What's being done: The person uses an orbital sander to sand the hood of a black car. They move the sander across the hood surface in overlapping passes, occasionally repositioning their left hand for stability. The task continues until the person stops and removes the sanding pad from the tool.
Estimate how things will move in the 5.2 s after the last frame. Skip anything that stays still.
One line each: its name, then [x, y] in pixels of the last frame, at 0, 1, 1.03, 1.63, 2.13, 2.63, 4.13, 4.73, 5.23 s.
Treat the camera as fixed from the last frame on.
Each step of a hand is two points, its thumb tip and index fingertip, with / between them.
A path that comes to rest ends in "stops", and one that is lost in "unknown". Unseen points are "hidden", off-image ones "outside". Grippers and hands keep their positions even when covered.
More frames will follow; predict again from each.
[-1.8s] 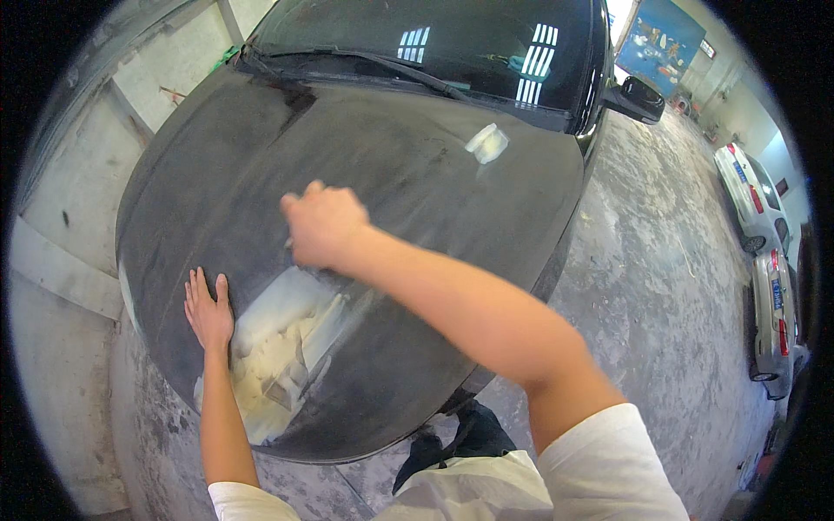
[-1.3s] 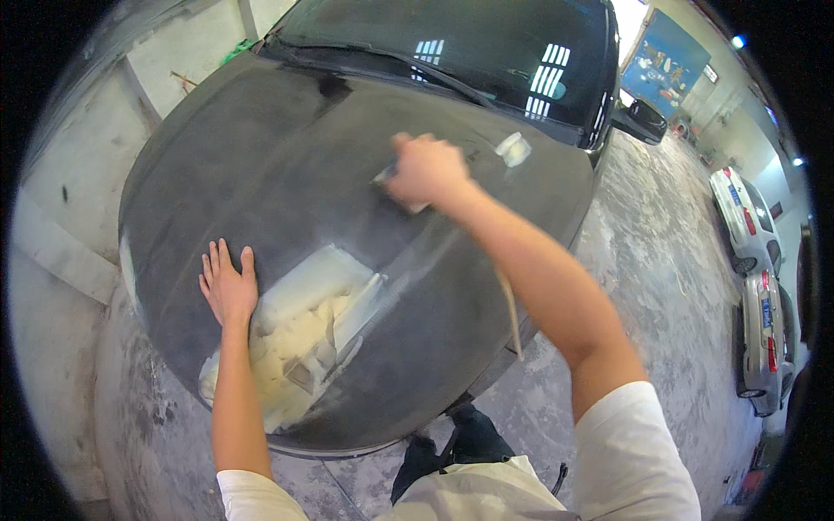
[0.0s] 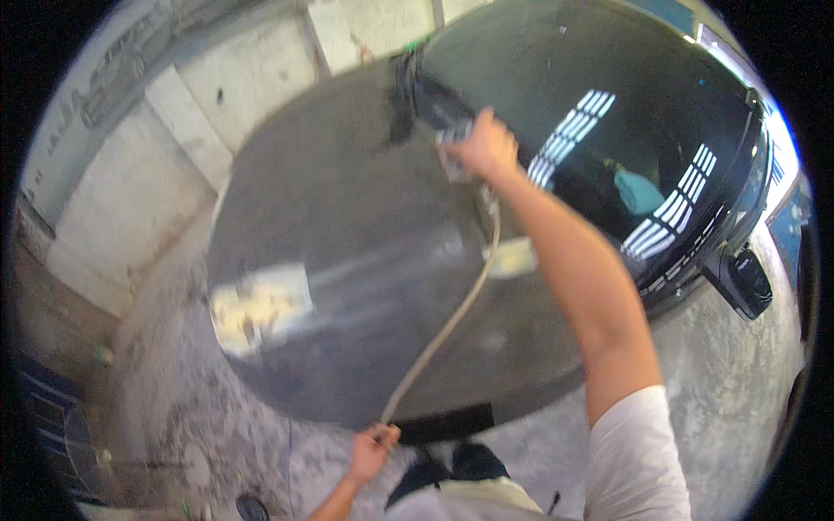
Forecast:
pneumatic orbital sander: [456, 151] [462, 227] [464, 220] [462, 212] [462, 212] [462, 212] [462, 212] [465, 217] [410, 116]
beige air hose: [453, 319] [454, 349] [453, 339] [410, 283] [268, 291] [415, 306] [395, 411] [342, 388] [471, 257]
left hand: [395, 432]/[394, 435] [344, 335]/[333, 317] [343, 334]/[333, 317] [317, 322]/[303, 311] [281, 309]/[265, 310] [322, 316]/[305, 299] [319, 405]/[308, 410] [429, 320]/[421, 320] [351, 258]/[332, 242]
right hand: [446, 147]/[483, 123] [462, 215]/[497, 184] [463, 208]/[496, 177] [553, 213]/[576, 211] [541, 212]/[558, 202] [534, 194]/[547, 201] [529, 246]/[543, 266] [451, 253]/[502, 256] [415, 131]/[420, 108]

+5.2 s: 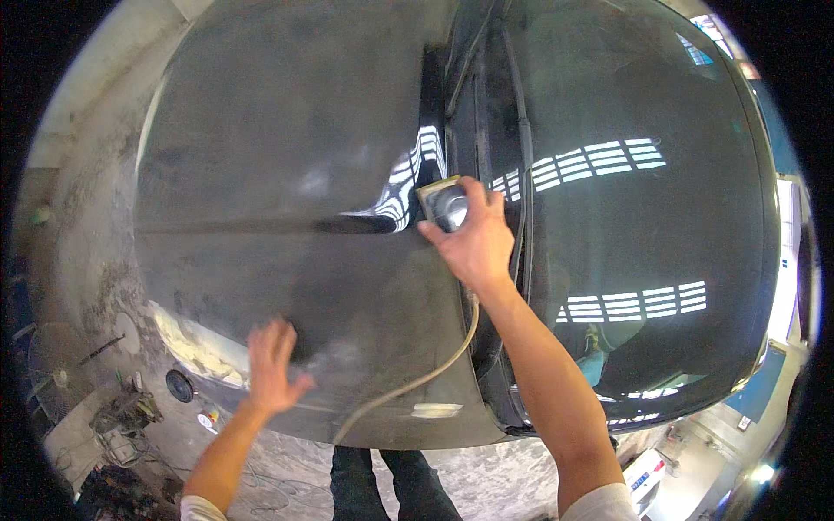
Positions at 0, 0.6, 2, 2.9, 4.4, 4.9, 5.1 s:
pneumatic orbital sander: [446, 206] [455, 64] [467, 49] [444, 223] [446, 38] [428, 186] [422, 183]
beige air hose: [417, 382] [434, 285] [445, 272] [438, 405] [418, 261] [440, 380] [455, 380]
right hand: [438, 226]/[470, 181] [450, 64]/[463, 37] [452, 42]/[476, 22] [441, 241]/[464, 201] [426, 31]/[458, 14] [429, 208]/[445, 169] [428, 204]/[433, 164]

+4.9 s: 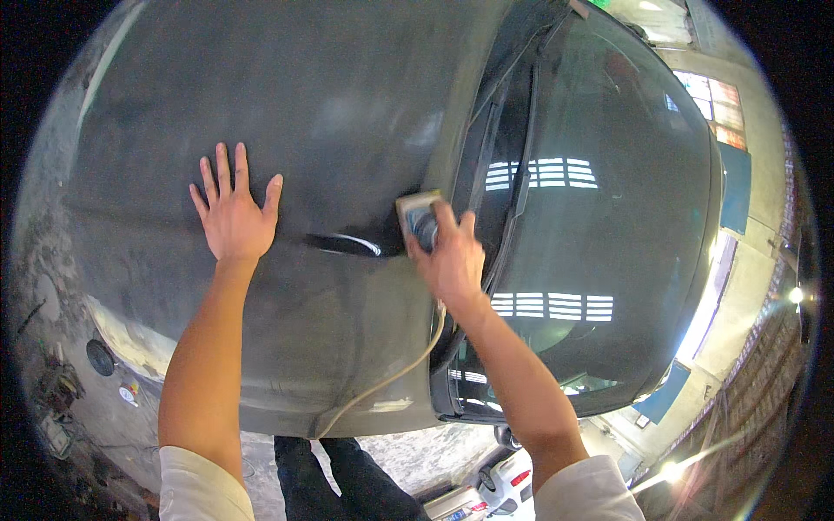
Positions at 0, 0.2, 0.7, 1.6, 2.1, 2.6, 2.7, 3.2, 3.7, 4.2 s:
pneumatic orbital sander: [421, 223] [418, 219] [404, 217] [400, 203] [420, 179] [424, 115] [410, 115] [375, 108] [347, 137] [344, 167]
beige air hose: [388, 379] [400, 380] [411, 375] [418, 373] [410, 358] [405, 326] [401, 320] [381, 315] [375, 330] [387, 350]
right hand: [414, 239]/[437, 206] [414, 236]/[429, 201] [411, 239]/[410, 203] [411, 238]/[395, 194] [429, 210]/[425, 165] [421, 130]/[433, 93] [408, 130]/[422, 93] [364, 124]/[386, 93] [345, 156]/[363, 120] [349, 174]/[360, 135]

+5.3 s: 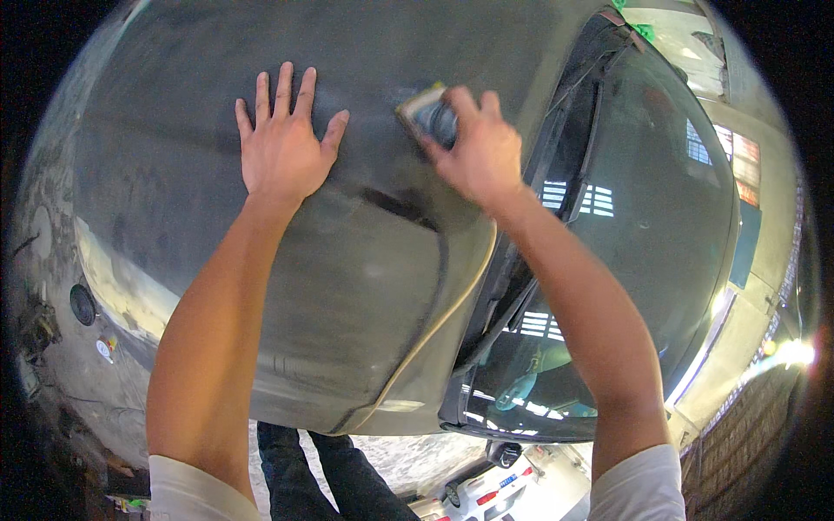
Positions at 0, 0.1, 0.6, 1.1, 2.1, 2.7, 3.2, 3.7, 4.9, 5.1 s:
pneumatic orbital sander: [430, 117] [453, 86] [428, 76] [408, 69] [387, 126] [440, 193] [464, 201] [446, 210] [416, 210] [318, 166]
beige air hose: [427, 335] [428, 312] [424, 302] [412, 299] [416, 338] [433, 368] [442, 375] [441, 379] [475, 366] [426, 346]
right hand: [432, 127]/[453, 91] [445, 98]/[470, 66] [419, 91]/[447, 55] [393, 92]/[420, 55] [394, 137]/[416, 98] [451, 221]/[444, 179] [470, 230]/[459, 186] [451, 233]/[449, 188] [418, 232]/[421, 185] [322, 187]/[327, 141]

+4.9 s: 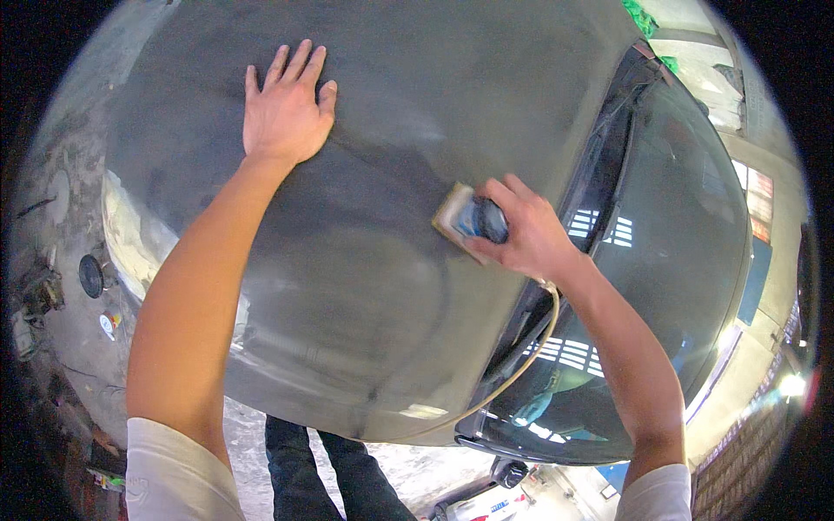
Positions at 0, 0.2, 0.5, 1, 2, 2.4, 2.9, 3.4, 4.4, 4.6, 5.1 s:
pneumatic orbital sander: [472, 219] [383, 163] [382, 162] [513, 186] [407, 102] [438, 62] [352, 42] [373, 82] [363, 40] [394, 7] [433, 9]
beige air hose: [515, 374] [472, 351] [480, 359] [488, 370] [435, 323] [438, 293] [404, 281] [426, 306] [411, 275] [409, 241] [425, 235]
left hand: [323, 84]/[316, 47] [297, 65]/[294, 50] [311, 69]/[289, 49] [349, 94]/[294, 63] [334, 89]/[305, 69] [333, 87]/[302, 68] [328, 83]/[292, 67] [330, 92]/[295, 75] [341, 110]/[315, 80] unknown
right hand: [471, 240]/[479, 196] [385, 185]/[395, 140] [385, 184]/[397, 136] [515, 202]/[536, 175] [410, 122]/[429, 88] [432, 82]/[455, 51] [362, 67]/[369, 27] [395, 100]/[392, 62] [386, 49]/[387, 17] [405, 17]/outside [434, 25]/outside

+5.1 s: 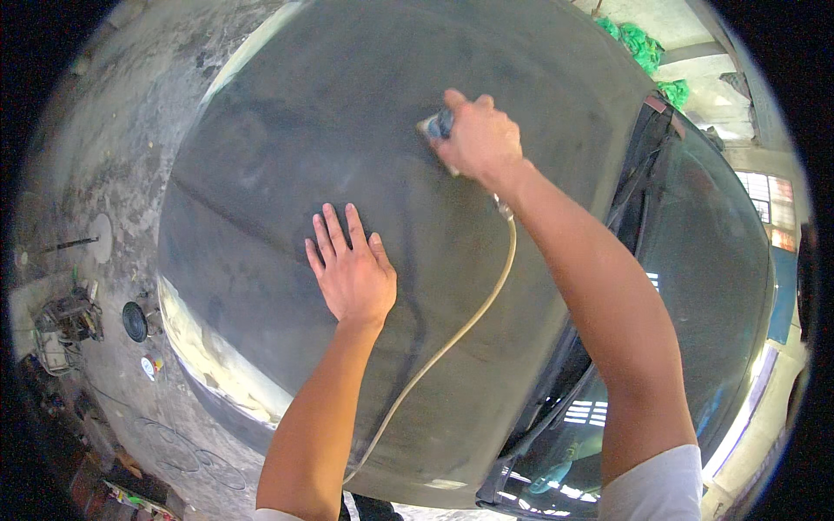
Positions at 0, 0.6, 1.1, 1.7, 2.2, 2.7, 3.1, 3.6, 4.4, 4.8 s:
pneumatic orbital sander: [438, 129] [415, 159] [406, 200] [489, 132] [439, 179] [285, 155] [307, 159] [336, 163] [495, 112] [566, 123]
beige air hose: [440, 350] [446, 370] [436, 398] [453, 354] [452, 382] [406, 332] [422, 317] [442, 323] [459, 318] [468, 315]
right hand: [441, 148]/[446, 113] [428, 170]/[436, 133] [419, 212]/[428, 178] [485, 136]/[507, 109] [440, 199]/[450, 160] [301, 164]/[292, 130] [317, 166]/[312, 131] [344, 173]/[341, 137] [488, 111]/[512, 91] [561, 113]/[587, 107]

